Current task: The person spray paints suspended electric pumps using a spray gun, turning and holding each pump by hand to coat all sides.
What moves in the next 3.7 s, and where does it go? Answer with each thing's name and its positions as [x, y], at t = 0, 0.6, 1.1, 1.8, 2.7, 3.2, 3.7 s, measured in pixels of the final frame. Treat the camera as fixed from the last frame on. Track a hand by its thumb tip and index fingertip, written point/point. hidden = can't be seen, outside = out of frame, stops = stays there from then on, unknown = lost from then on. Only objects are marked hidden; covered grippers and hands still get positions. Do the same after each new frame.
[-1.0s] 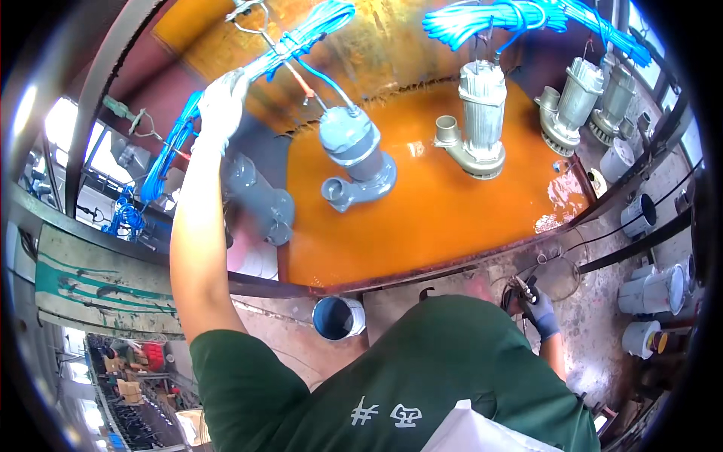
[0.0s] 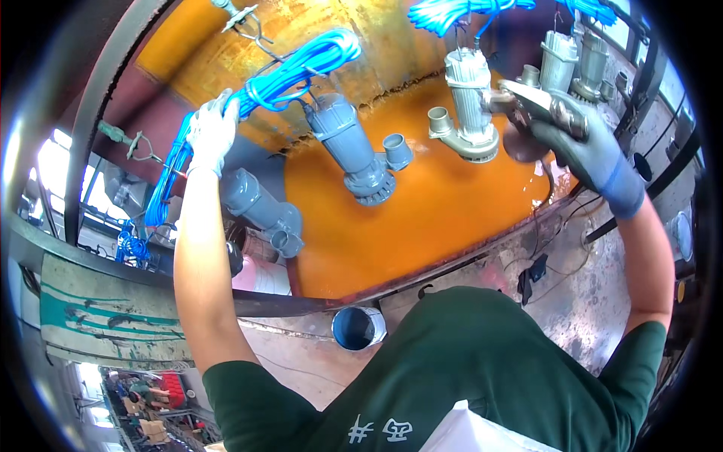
metal spray gun: [531, 113] [477, 72] [494, 138] [474, 100] [473, 116] [469, 99] [541, 236]
blue-gray painted pump: [352, 149] [349, 152] [357, 150] [351, 148] [350, 153] [351, 150] [326, 162]
coiled blue cable bundle: [291, 72] [274, 89] [281, 76] [284, 72] [274, 76] [259, 84] [241, 90]
left hand: [236, 104]/[226, 91] [229, 105]/[225, 92] [232, 106]/[228, 95] [229, 120]/[225, 106] [214, 128]/[213, 114] [210, 134]/[203, 122] [363, 311]/[361, 301]
right hand: [536, 132]/[529, 115] [489, 89]/[475, 68] [504, 149]/[499, 134] [475, 122]/[470, 96] [478, 130]/[476, 108] [468, 110]/[464, 99] [543, 242]/[543, 238]

